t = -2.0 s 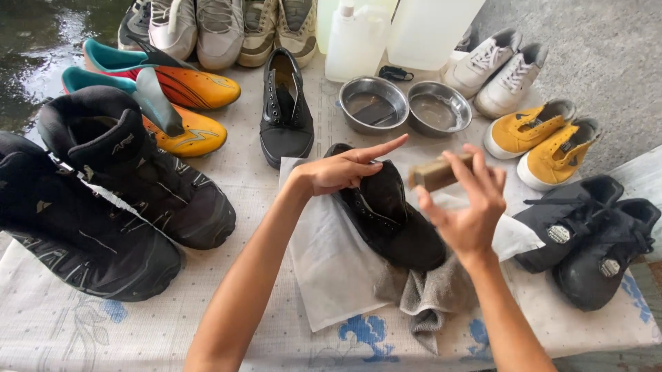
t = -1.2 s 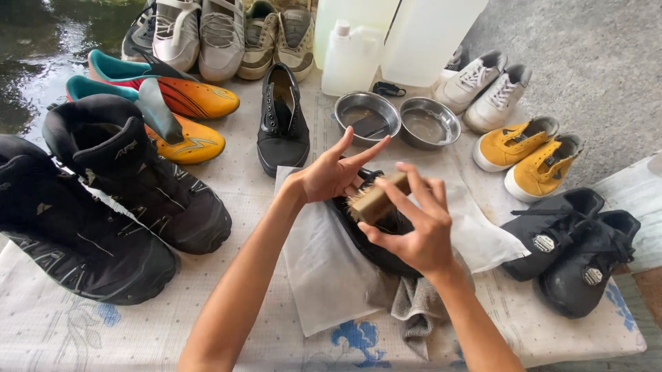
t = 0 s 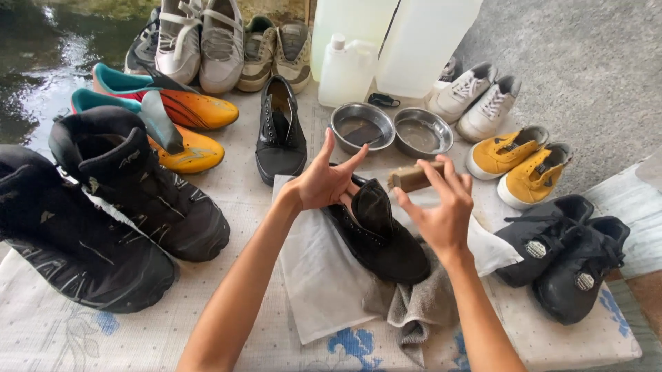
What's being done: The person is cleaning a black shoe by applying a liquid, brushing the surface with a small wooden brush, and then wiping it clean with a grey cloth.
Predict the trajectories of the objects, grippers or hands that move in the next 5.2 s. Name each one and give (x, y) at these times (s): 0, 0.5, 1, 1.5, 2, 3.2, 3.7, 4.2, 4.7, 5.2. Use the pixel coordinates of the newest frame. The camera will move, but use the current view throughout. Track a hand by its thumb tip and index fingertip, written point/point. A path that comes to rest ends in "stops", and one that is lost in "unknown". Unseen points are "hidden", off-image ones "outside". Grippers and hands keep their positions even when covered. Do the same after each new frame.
black canvas sneaker: (375, 232) (365, 237) (376, 232) (376, 232) (376, 231) (373, 224) (378, 200) (379, 203) (376, 200) (375, 196)
small wooden brush: (414, 178) (386, 215) (431, 206) (412, 213) (453, 188) stops
grey cloth: (421, 307) (421, 307) (421, 307) (421, 307) (421, 307) (423, 291) (425, 284) (508, 279) (453, 207) (443, 225)
left hand: (321, 131)/(370, 147) (322, 133)/(370, 149) (330, 136)/(373, 149) (341, 142)/(375, 149) (351, 147)/(375, 152) (389, 149)/(387, 158) (315, 145)/(353, 133) (327, 186)/(347, 153) (340, 194)/(362, 161) (339, 197)/(356, 167)
right hand: (392, 188)/(417, 161) (366, 239)/(385, 203) (410, 223)/(437, 194) (399, 235)/(412, 207) (443, 207)/(466, 173) (438, 262)/(457, 267) (448, 292)/(464, 291) (581, 281)/(587, 277) (387, 206)/(405, 175) (384, 233)/(375, 205)

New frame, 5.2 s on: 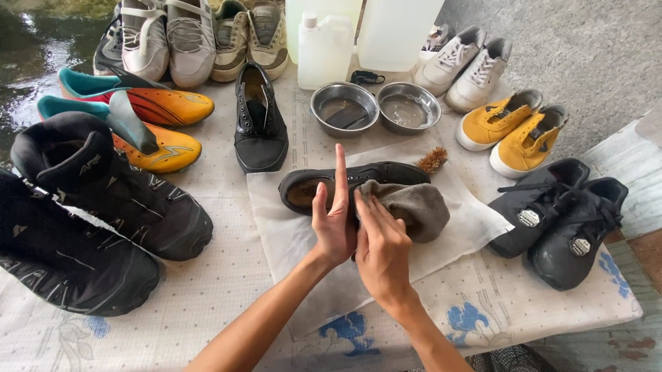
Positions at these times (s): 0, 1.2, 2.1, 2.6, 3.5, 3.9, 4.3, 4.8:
black canvas sneaker: (357, 181) (363, 186) (363, 190) (359, 190) (364, 195) (364, 190) (361, 187) (356, 180)
grey cloth: (412, 209) (374, 252) (371, 258) (371, 236) (365, 268) (373, 243) (372, 254) (381, 207)
left hand: (318, 185)/(336, 152) (321, 177)/(346, 151) (313, 172)/(348, 145) (310, 178)/(343, 147) (324, 171)/(344, 148) (331, 161)/(353, 144) (319, 152)/(354, 136) (313, 162)/(347, 151)
right hand: (366, 218)/(354, 190) (384, 239)/(357, 220) (388, 244)/(370, 228) (379, 236)/(371, 205) (388, 247)/(379, 207) (387, 227)/(385, 188) (391, 237)/(383, 206) (364, 218)/(346, 196)

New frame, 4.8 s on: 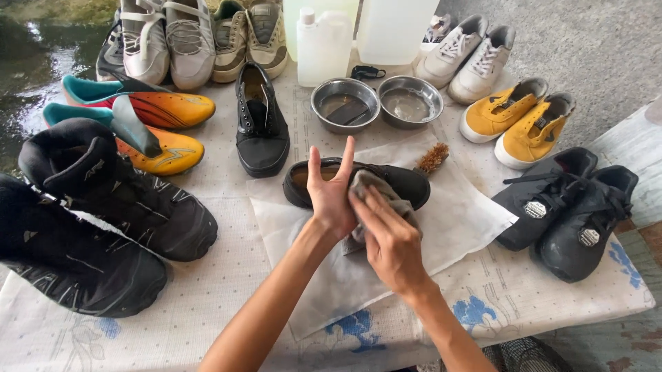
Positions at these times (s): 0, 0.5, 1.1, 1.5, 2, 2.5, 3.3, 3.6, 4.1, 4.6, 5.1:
black canvas sneaker: (357, 178) (365, 186) (362, 191) (366, 192) (364, 193) (366, 186) (368, 187) (366, 189) (363, 188) (362, 191) (361, 196)
grey cloth: (378, 205) (388, 200) (390, 196) (378, 245) (373, 234) (391, 212) (367, 253) (405, 232) (373, 226) (379, 228) (382, 238)
left hand: (313, 161)/(348, 149) (313, 162)/(355, 151) (310, 171)/(355, 145) (307, 177)/(346, 155) (302, 168)/(350, 144) (303, 177)/(346, 146) (370, 209)/(352, 134) (369, 198)/(349, 140) (365, 171)/(368, 136) (364, 174)/(352, 137) (361, 182)/(356, 150)
right hand: (365, 216)/(346, 194) (352, 203)/(354, 172) (371, 204)/(369, 174) (395, 237)/(381, 214) (369, 255)/(350, 234) (366, 222)/(357, 195) (383, 238)/(382, 202) (442, 215)/(449, 181) (371, 201)/(373, 172) (388, 196)/(380, 172) (400, 213)/(382, 198)

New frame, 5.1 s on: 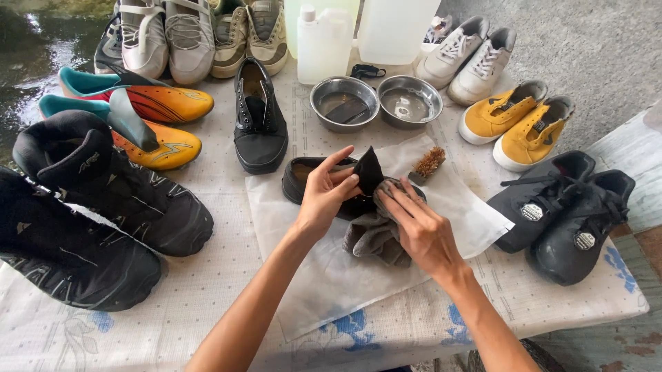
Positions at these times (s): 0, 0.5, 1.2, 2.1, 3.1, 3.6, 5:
grey cloth: (376, 234) (366, 231) (363, 230) (386, 219) (388, 163) (372, 177) (376, 175)
left hand: (357, 177)/(352, 145) (353, 177)/(350, 146) (355, 173)/(344, 146) (337, 186)/(335, 144) (335, 169)/(325, 128) (347, 175)/(337, 131) (338, 169)/(332, 134)
right hand: (395, 209)/(377, 194) (384, 202)/(361, 186) (366, 210)/(353, 191) (403, 183)/(395, 163) (401, 132)/(401, 136) (357, 160)/(369, 148) (390, 150)/(394, 120)

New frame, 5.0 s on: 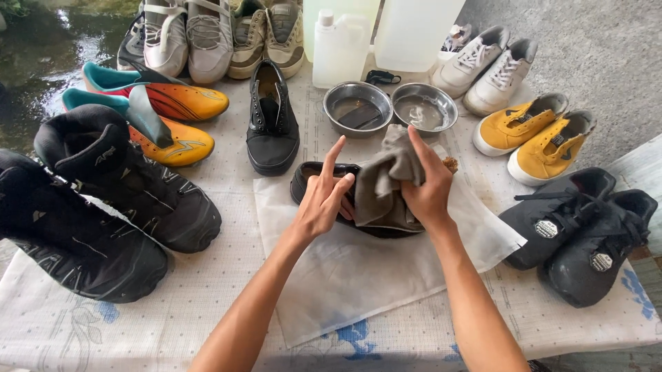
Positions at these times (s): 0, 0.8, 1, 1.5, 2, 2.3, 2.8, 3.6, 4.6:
black canvas sneaker: (354, 202) (364, 202) (359, 204) (352, 203) (341, 208) (344, 208) (326, 207) (322, 205) (324, 201)
grey cloth: (387, 184) (399, 176) (370, 198) (376, 206) (370, 199) (377, 188) (360, 205) (357, 200) (370, 191)
left hand: (348, 175)/(344, 140) (347, 172)/(348, 139) (344, 174)/(345, 141) (356, 205)/(360, 144) (341, 196)/(355, 143) (346, 186)/(356, 144) (329, 176)/(339, 134) (330, 170)/(341, 134) (321, 161)/(341, 138)
right hand: (402, 159)/(408, 129) (390, 163)/(399, 129) (359, 185)/(359, 165) (370, 207)/(366, 173) (366, 226)/(361, 155) (379, 183)/(387, 158) (375, 198)/(371, 177) (381, 190)/(377, 163) (385, 178)/(382, 163)

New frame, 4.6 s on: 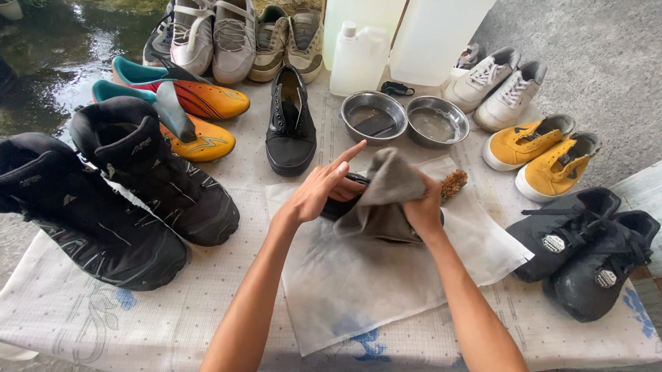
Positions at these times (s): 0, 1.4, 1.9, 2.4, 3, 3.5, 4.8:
black canvas sneaker: (346, 202) (377, 207) (364, 220) (350, 219) (346, 219) (353, 214) (355, 224)
grey cloth: (385, 196) (459, 264) (490, 260) stops
left hand: (349, 162)/(364, 143) (373, 171)/(403, 138) (367, 177)/(390, 120) (336, 202)/(344, 168) (342, 204)/(336, 167) (336, 228)/(337, 166) (354, 169)/(347, 137)
right hand: (400, 185)/(398, 169) (487, 286)/(454, 230) (394, 241)/(376, 206) (354, 241)/(358, 222) (367, 199)/(365, 199) (376, 138)/(376, 144) (370, 164)/(371, 170)

